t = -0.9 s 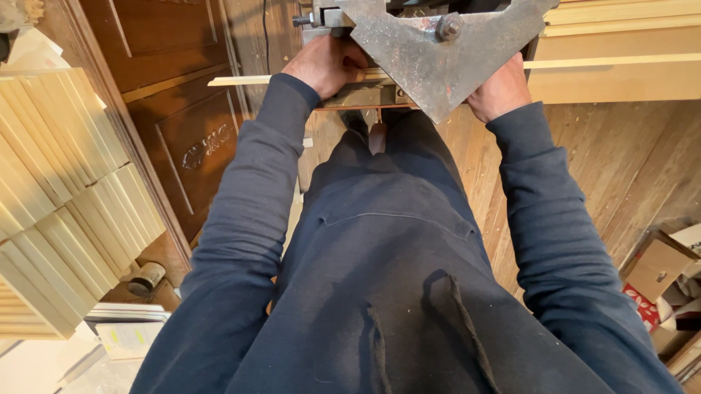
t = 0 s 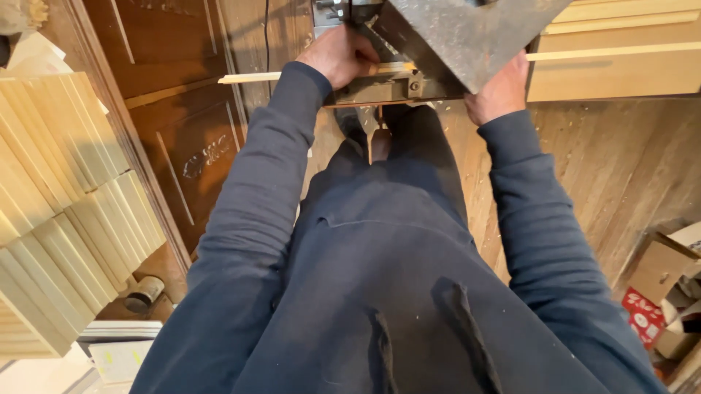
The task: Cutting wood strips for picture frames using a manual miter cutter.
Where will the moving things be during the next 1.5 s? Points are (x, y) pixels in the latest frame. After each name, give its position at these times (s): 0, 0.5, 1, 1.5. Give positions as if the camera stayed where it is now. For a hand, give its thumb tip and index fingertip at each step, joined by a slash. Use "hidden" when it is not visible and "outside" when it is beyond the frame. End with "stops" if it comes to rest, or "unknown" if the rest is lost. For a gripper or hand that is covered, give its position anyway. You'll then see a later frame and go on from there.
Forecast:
long thin pale wood strip: (392, 68) (386, 53) (387, 55) (387, 59)
left hand: (372, 66)/(373, 56) (365, 53)/(366, 42) (366, 58)/(365, 47) (368, 61)/(368, 51)
right hand: (472, 77)/(466, 46) (474, 60)/(465, 40) (459, 64)/(464, 38) (459, 58)/(464, 35)

